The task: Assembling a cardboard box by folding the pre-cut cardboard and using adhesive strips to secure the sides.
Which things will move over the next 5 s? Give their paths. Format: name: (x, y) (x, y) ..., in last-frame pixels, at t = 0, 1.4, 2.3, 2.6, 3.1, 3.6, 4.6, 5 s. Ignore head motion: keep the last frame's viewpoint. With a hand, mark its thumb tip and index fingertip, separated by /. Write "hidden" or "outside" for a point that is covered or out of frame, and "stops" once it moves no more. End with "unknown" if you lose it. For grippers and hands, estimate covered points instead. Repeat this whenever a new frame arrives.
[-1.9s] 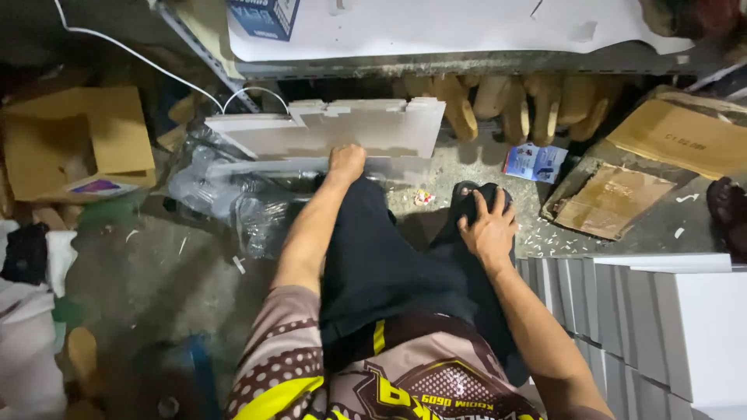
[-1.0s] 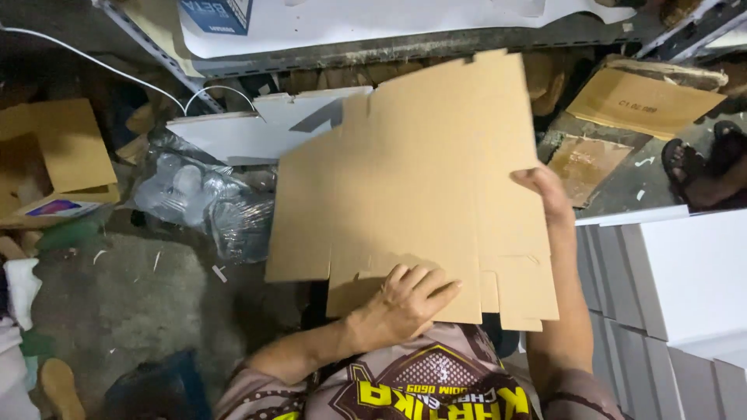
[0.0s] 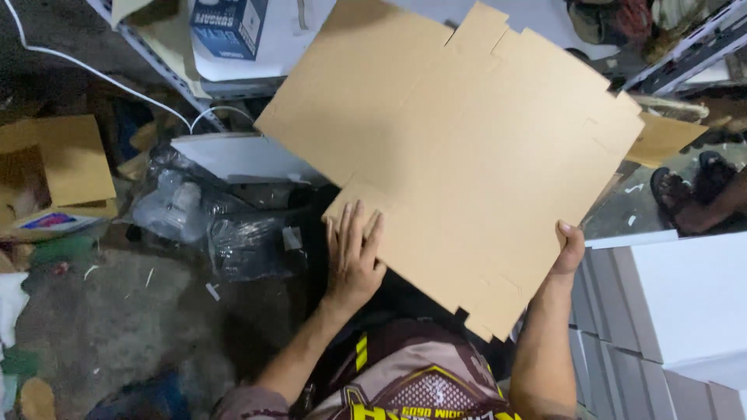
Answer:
brown and white pre-cut cardboard box blank: (449, 157) (410, 179) (412, 180) (412, 181) (410, 182) stops
left hand: (375, 246)/(383, 216) (326, 228)/(314, 214) (489, 255)/(498, 239) (491, 254)/(496, 247) (491, 254)/(494, 244) (493, 242)/(488, 244) (282, 251)/(299, 255) (322, 248)/(323, 254)
right hand: (560, 223)/(553, 187) (511, 263)/(507, 264) (498, 255)/(501, 249) (499, 256)/(502, 252) (499, 256)/(502, 250) (497, 260)/(498, 254) (494, 222)/(499, 205) (350, 252)/(349, 245)

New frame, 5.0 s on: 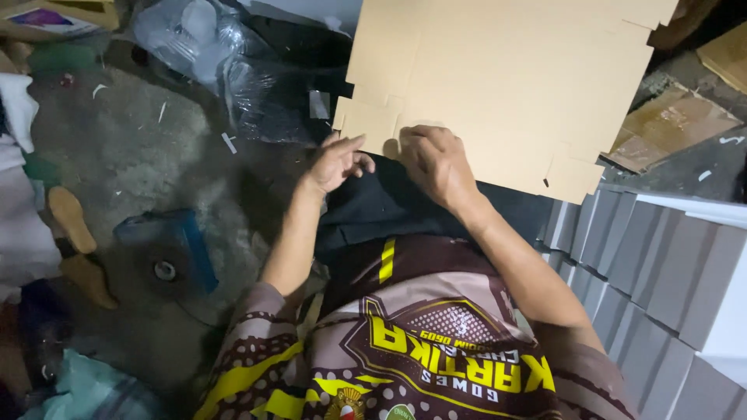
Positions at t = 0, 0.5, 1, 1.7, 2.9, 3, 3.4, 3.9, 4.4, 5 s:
brown and white pre-cut cardboard box blank: (496, 79) (492, 81) (493, 82) (496, 81) (507, 76) (510, 76) (504, 65) (496, 106) (519, 93) (505, 75)
left hand: (364, 137)/(363, 144) (366, 125)/(372, 135) (364, 131)/(372, 134) (366, 129)/(374, 134) (412, 141)/(414, 124) (439, 182)/(445, 136) (438, 175)/(466, 137) (417, 218)/(449, 190) (441, 202)/(446, 181) (455, 125)/(475, 59)
right hand: (401, 154)/(403, 145) (397, 165)/(395, 143) (387, 160)/(386, 140) (391, 146)/(396, 140) (555, 195)/(568, 185) (517, 197)/(536, 161) (505, 191)/(516, 145) (499, 243)/(500, 199) (535, 226)/(522, 191) (521, 140)/(556, 74)

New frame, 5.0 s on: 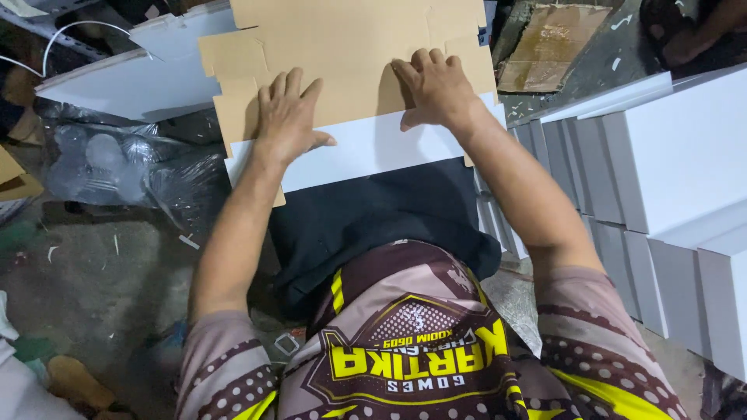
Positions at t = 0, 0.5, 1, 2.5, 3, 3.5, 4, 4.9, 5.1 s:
left hand: (336, 143)/(319, 82) (326, 137)/(302, 92) (337, 134)/(305, 93) (306, 151)/(270, 118) (252, 148)/(227, 107) (436, 145)/(435, 122) (444, 153)/(450, 152) (449, 158)/(457, 158) (450, 158)/(457, 159)
right hand: (400, 128)/(396, 60) (317, 193)/(319, 142) (448, 124)/(476, 86) (411, 121)/(422, 83) (483, 159)/(507, 123) (469, 185)/(474, 162) (461, 183)/(482, 152) (463, 167)/(483, 144) (462, 163)/(472, 140)

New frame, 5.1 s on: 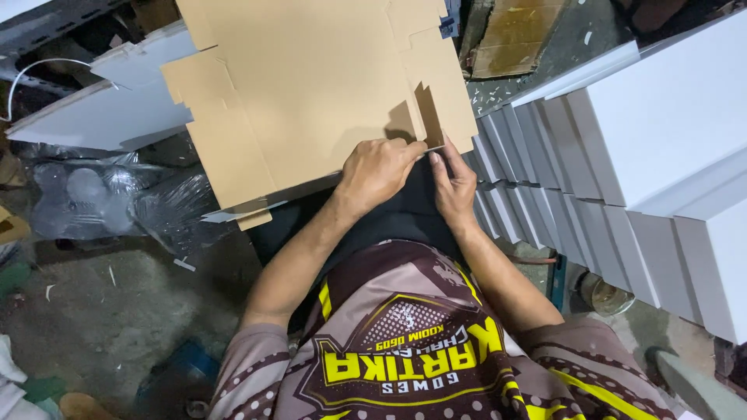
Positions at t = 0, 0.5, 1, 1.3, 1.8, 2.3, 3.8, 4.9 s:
brown and white pre-cut cardboard box blank: (321, 91) (321, 92) (320, 90) (322, 91) (322, 91) (322, 91) (320, 90) (292, 95)
left hand: (416, 151)/(425, 151) (417, 151)/(427, 149) (413, 154)/(422, 129) (415, 154)/(423, 133) (417, 156)/(423, 137) (419, 156)/(422, 140) (366, 183)/(357, 185) (188, 232)/(187, 229)
right hand: (432, 154)/(439, 130) (422, 158)/(432, 126) (425, 158)/(419, 134) (425, 156)/(423, 130) (426, 159)/(431, 124) (431, 150)/(429, 143) (464, 111)/(469, 78) (364, 176)/(366, 174)

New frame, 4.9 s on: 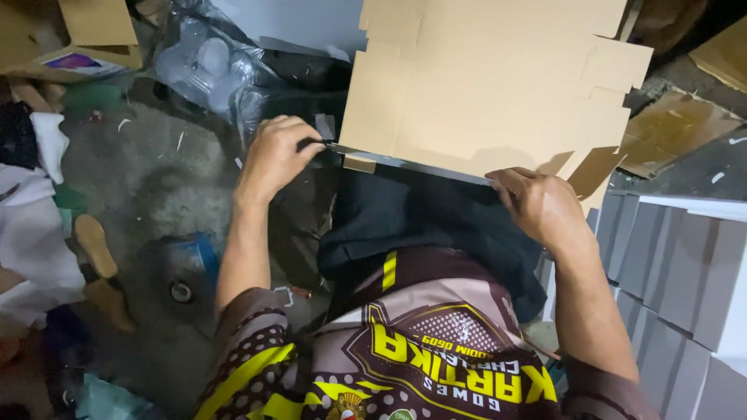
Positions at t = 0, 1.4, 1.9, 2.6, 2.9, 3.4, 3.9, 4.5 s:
brown and white pre-cut cardboard box blank: (488, 82) (487, 84) (488, 87) (491, 88) (493, 85) (494, 85) (502, 81) (509, 70)
left hand: (319, 147)/(321, 144) (394, 169)/(388, 153) (382, 169)/(377, 172) (400, 167)/(392, 170) (398, 168)/(393, 170) (414, 163)/(416, 127) (376, 138)/(355, 87) (425, 188)/(423, 175)
right hand: (499, 187)/(499, 185) (406, 159)/(421, 172) (408, 167)/(419, 159) (396, 164)/(404, 167) (394, 166)/(398, 170) (447, 184)/(463, 178) (454, 182)/(465, 181) (554, 181)/(562, 186)

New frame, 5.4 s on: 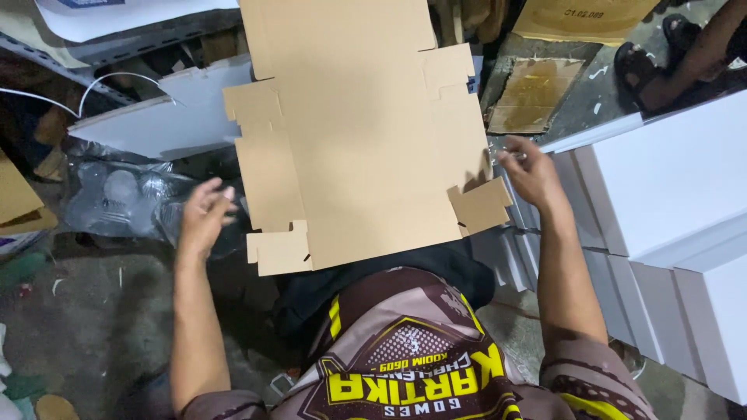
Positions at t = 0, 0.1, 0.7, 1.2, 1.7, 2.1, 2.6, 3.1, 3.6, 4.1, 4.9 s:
brown and white pre-cut cardboard box blank: (356, 128) (357, 125) (346, 151) (347, 151) (345, 151) (348, 152) (345, 153) (339, 154) stops
left hand: (229, 192)/(217, 180) (244, 199)/(236, 191) (257, 246)/(254, 229) (286, 140)/(278, 120) (408, 133)/(406, 116) (415, 127)/(413, 114) (410, 122)/(413, 106) (406, 117)/(411, 110) (406, 120)/(410, 111) (406, 117)/(411, 113) (397, 118)/(410, 109)
right hand: (499, 155)/(505, 141) (476, 166)/(485, 144) (473, 201)/(478, 177) (479, 96)/(492, 83) (418, 81)/(422, 71) (418, 84)/(427, 87) (450, 69)/(447, 82) (444, 112)/(427, 93) (441, 115)/(425, 94) (439, 114)/(420, 91) (437, 107)/(432, 102)

